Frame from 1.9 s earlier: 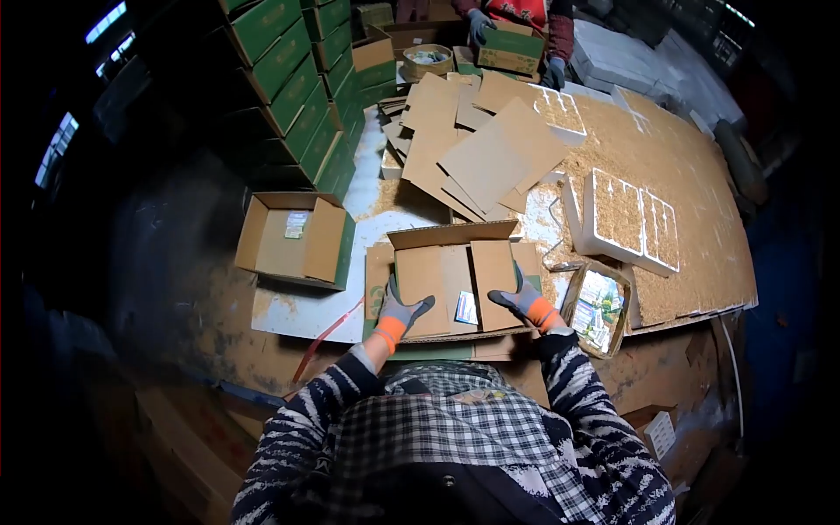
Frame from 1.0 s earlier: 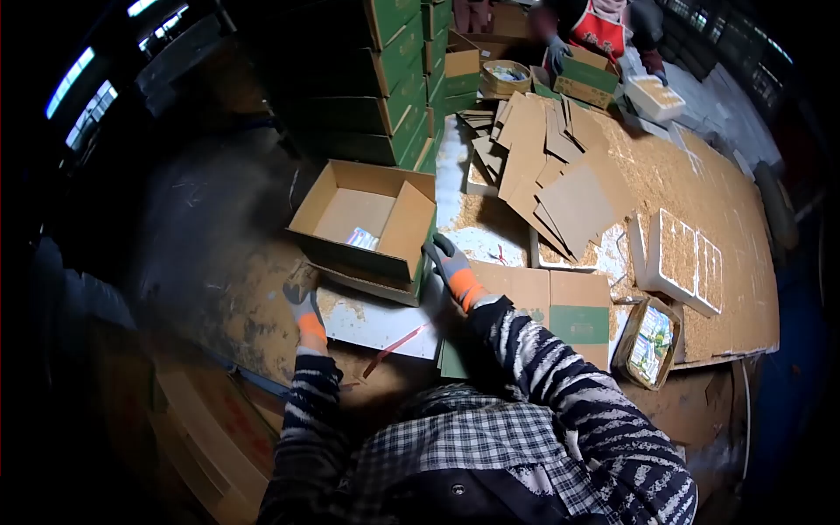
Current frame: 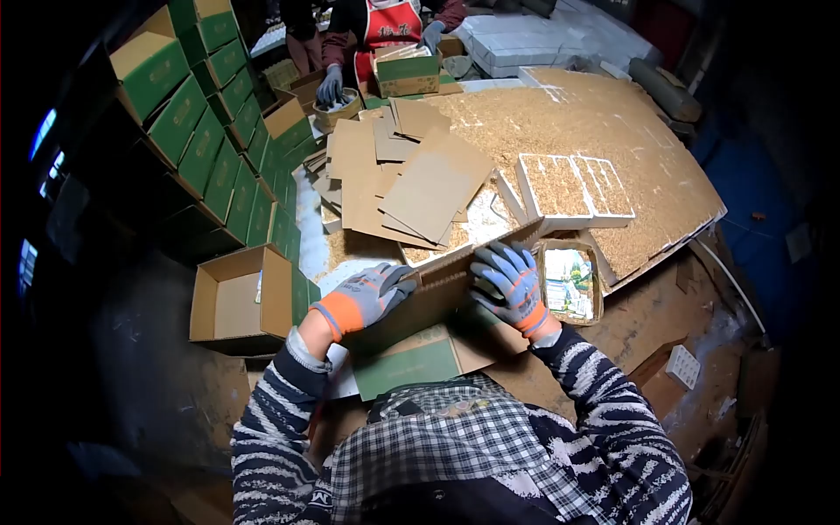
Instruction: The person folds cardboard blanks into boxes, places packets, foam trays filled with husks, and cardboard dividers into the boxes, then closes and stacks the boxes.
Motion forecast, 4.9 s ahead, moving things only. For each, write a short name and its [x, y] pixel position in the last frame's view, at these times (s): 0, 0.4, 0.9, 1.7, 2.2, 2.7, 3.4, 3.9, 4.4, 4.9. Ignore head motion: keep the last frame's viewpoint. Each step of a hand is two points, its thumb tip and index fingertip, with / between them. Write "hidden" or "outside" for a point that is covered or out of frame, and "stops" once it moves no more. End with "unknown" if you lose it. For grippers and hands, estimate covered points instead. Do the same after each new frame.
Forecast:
green and brown cardboard box: [433, 291] [474, 304] [475, 304] [397, 322] [379, 297] [393, 310] [450, 357] [439, 306] stops
white foam tray of husks: [440, 247] [440, 247] [440, 247] [440, 247] [433, 237] [488, 237] [454, 287] [456, 310] [474, 274] [474, 274]
cardboard divider sheet: [360, 181] [360, 181] [360, 181] [360, 181] [360, 181] [360, 181] [360, 181] [360, 181] [370, 203] [350, 183]
left hand: [405, 289]/[402, 266] [405, 269]/[409, 255] [347, 297]/[354, 282] [365, 390]/[371, 383] [325, 350]/[315, 327] [339, 336]/[318, 308] [389, 300]/[376, 278] [383, 312]/[368, 272] [378, 223]/[354, 203] [305, 220]/[308, 208]
right hand: [477, 293]/[479, 268] [460, 336]/[455, 325] [465, 322]/[448, 288] [444, 270]/[464, 252] [421, 241]/[467, 228] [512, 247]/[538, 225] [509, 278]/[501, 228] [489, 292]/[483, 276] [555, 296]/[554, 292] [585, 250]/[586, 239]

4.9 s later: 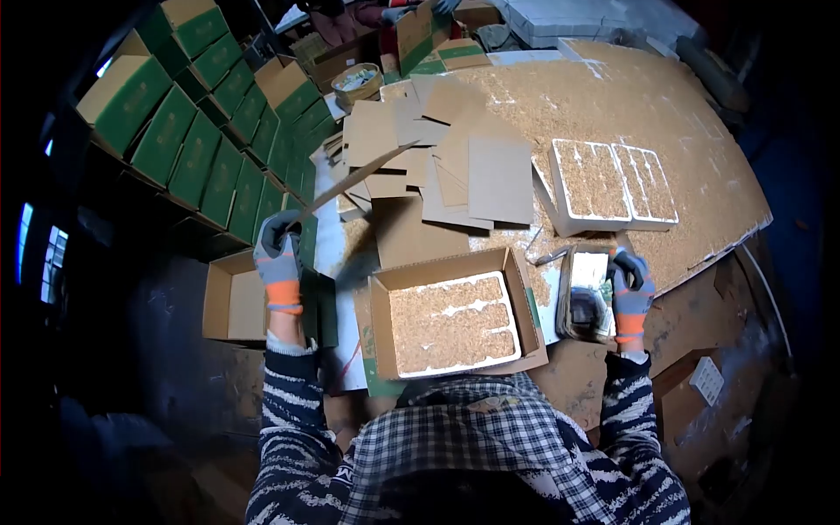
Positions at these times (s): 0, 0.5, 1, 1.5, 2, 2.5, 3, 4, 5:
green and brown cardboard box: [453, 318] [453, 318] [455, 327] [383, 337] [237, 306] [239, 298] stops
green and brown cardboard box: [489, 321] [489, 321] [489, 321] [489, 321] [489, 321] [389, 351] [410, 357] [453, 287] [472, 323]
cardboard divider sheet: [357, 177] [435, 328] [217, 305] stops
small printed packet: [617, 269] [442, 330] [226, 311] [226, 311] [226, 311] [226, 311] [226, 311] hidden hidden
left hand: [297, 231]/[299, 218] [394, 300]/[395, 305] [399, 337]/[388, 314] [311, 343]/[317, 322] [238, 346]/[227, 333] [380, 346]/[372, 323] [394, 329]/[397, 304] [404, 325]/[413, 292] [433, 315]/[453, 302]
right hand: [616, 271]/[618, 259] [461, 341]/[449, 336] [502, 315]/[512, 276] [432, 317]/[450, 259] [263, 301]/[279, 263] [416, 388]/[403, 358] [454, 311]/[457, 266] [493, 295]/[479, 284] [481, 356]/[478, 317]

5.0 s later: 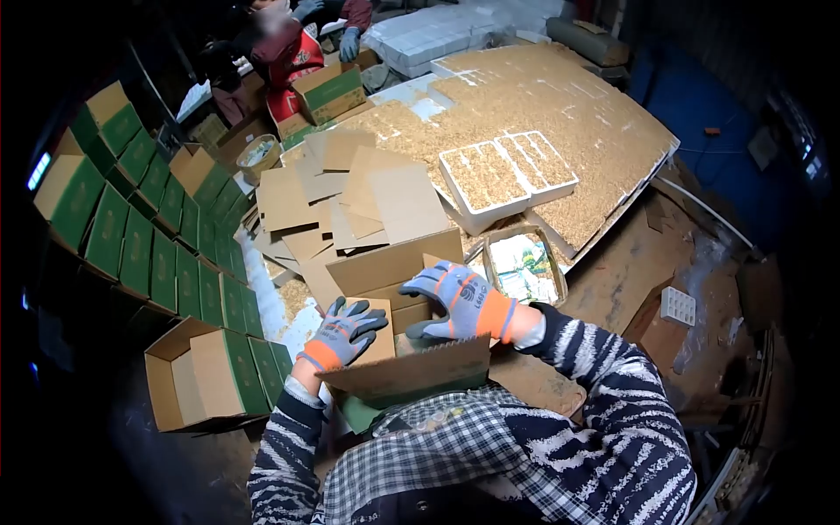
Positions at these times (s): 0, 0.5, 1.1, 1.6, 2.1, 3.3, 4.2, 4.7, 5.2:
green and brown cardboard box: [400, 322] [387, 283] [397, 323] [381, 322] [413, 373] [403, 332] [403, 332] [413, 330] [313, 307]
white foam tray of husks: [483, 179] [483, 179] [484, 180] [473, 200] [403, 310] [412, 346] hidden hidden hidden
cardboard divider sheet: [322, 273] [322, 273] [322, 273] [322, 273] [322, 273] [340, 275] [379, 353] [154, 383] [154, 383]
small printed packet: hidden hidden hidden hidden hidden [506, 259] [407, 375] [159, 383] [159, 383]
left hand: [374, 335]/[387, 318] [293, 330]/[294, 311] [386, 380]/[392, 368] [336, 332]/[321, 312] [346, 329]/[327, 311] [313, 281]/[294, 275] [375, 358]/[372, 350] [389, 349]/[358, 333] [224, 419]/[215, 394]
right hand: [419, 347]/[405, 316] [434, 287]/[427, 256] [487, 198]/[495, 204] [513, 208]/[518, 193] [428, 286]/[433, 232] [507, 265]/[504, 263] [436, 355]/[423, 349] [446, 326]/[443, 303] [369, 307]/[361, 273]

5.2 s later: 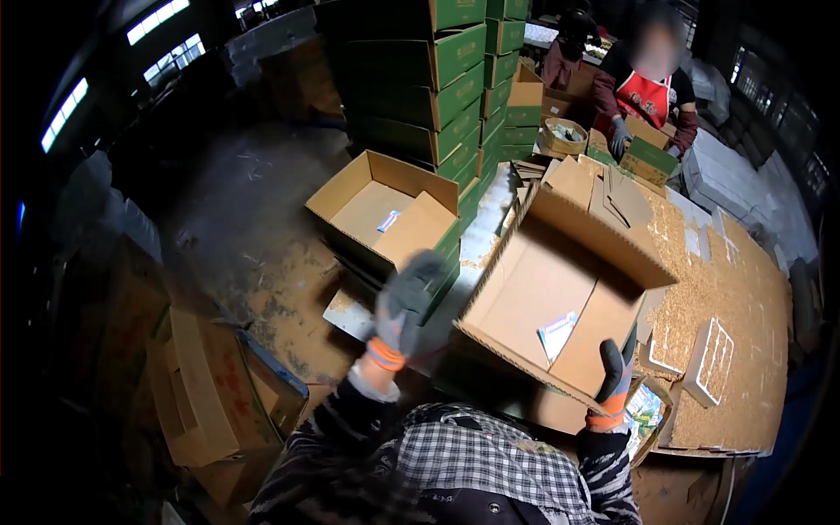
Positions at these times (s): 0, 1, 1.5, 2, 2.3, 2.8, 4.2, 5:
green and brown cardboard box: [564, 299] [383, 196] stops
green and brown cardboard box: [525, 400] [519, 371] [561, 352] [568, 366] [563, 362] [557, 314] [552, 347] [517, 365]
white foam tray of husks: [669, 344] [669, 344] [669, 344] [669, 344] [669, 344] [669, 344] [715, 323] [617, 335]
left hand: [421, 285]/[427, 259] [490, 347]/[493, 318] [535, 333]/[539, 308] [563, 315]/[572, 307] [533, 343]/[549, 341] [554, 313]/[561, 279] [531, 306]/[526, 280] [510, 290]/[523, 295]
right hand: [602, 346]/[612, 318] [483, 408]/[497, 379] [590, 359]/[611, 335] [555, 397]/[558, 377] [550, 409]/[552, 373] [566, 367]/[580, 349] [717, 376]/[735, 363] [657, 364]/[674, 331]

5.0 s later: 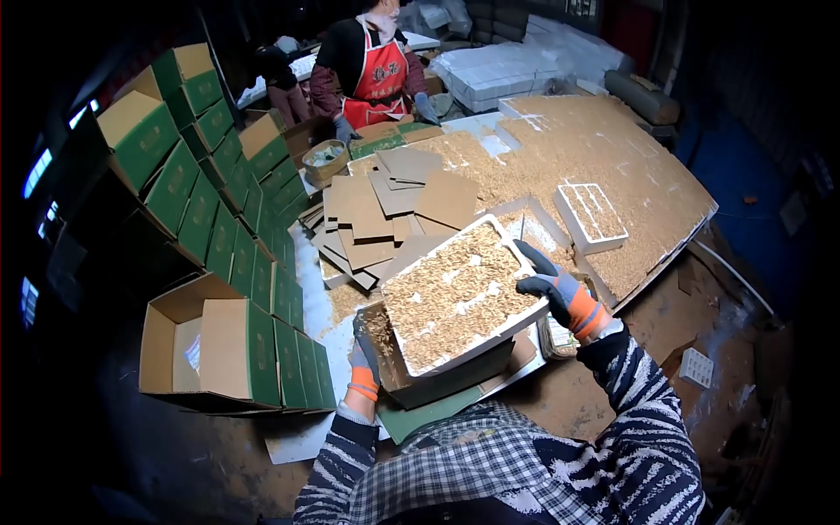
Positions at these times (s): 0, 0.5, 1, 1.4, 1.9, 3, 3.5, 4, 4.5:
green and brown cardboard box: [427, 374] [446, 388] [444, 352] [444, 352] [444, 352] [431, 359] [236, 263] [169, 342] [177, 335]
green and brown cardboard box: [440, 407] [440, 407] [440, 407] [440, 407] [440, 407] [440, 407] [440, 407] [440, 407] [425, 377]
white foam tray of husks: [462, 297] [429, 346] [434, 356] [448, 353] [448, 353] hidden hidden hidden hidden
cardboard divider sheet: [417, 252] [417, 252] [417, 252] [439, 246] [436, 253] [153, 338] stops
small printed packet: hidden hidden hidden [575, 293] [569, 275] [161, 350] stops
left hand: [363, 329]/[377, 323] [384, 347]/[366, 326] [418, 281]/[415, 274] [409, 270]/[409, 266] [399, 334]/[410, 307] [396, 372]/[381, 362] [154, 413]/[137, 405] [189, 405]/[168, 400] [405, 379]/[383, 350]
right hand: [518, 288]/[513, 245] [475, 339]/[477, 308] [483, 343]/[480, 332] [563, 306]/[565, 291] [561, 285]/[561, 279] [467, 342]/[469, 308] [342, 267]/[354, 211] [240, 324]/[246, 309] [449, 426]/[438, 390]

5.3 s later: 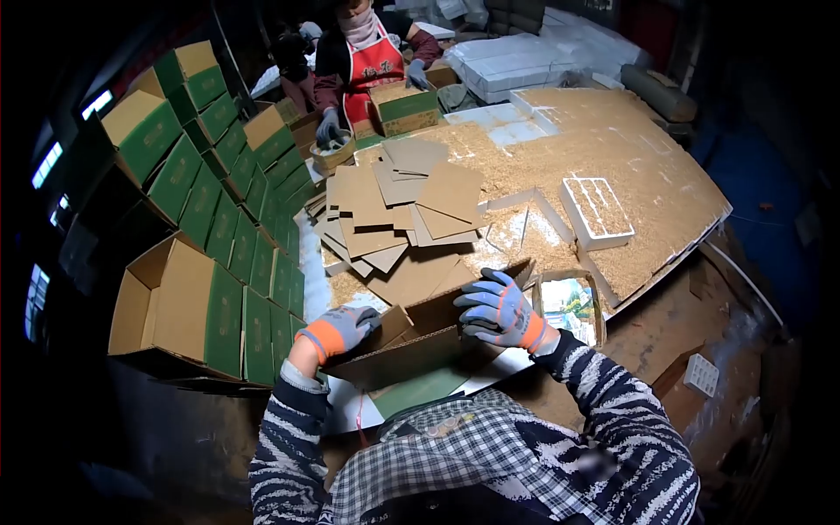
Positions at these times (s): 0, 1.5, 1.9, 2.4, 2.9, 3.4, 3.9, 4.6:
green and brown cardboard box: [427, 331] [381, 350] [374, 355] [386, 358] [385, 353] [380, 351] [386, 352] [457, 372]
white foam tray of husks: [333, 261] [333, 261] [333, 261] [328, 248] [328, 279] [338, 286] [358, 235] [428, 317]
left hand: [373, 325]/[371, 318] [394, 378]/[387, 353] [324, 355]/[298, 335] [338, 363]/[312, 347] [336, 357]/[311, 340] [331, 359]/[307, 339] [330, 355]/[313, 342] [360, 332]/[359, 317]
right hand: [473, 331]/[469, 319] [442, 382]/[427, 379] [347, 275]/[338, 276] [350, 257]/[346, 254] [328, 267]/[319, 255] [320, 260]/[320, 244] [370, 198]/[373, 188] [446, 277]/[452, 241]

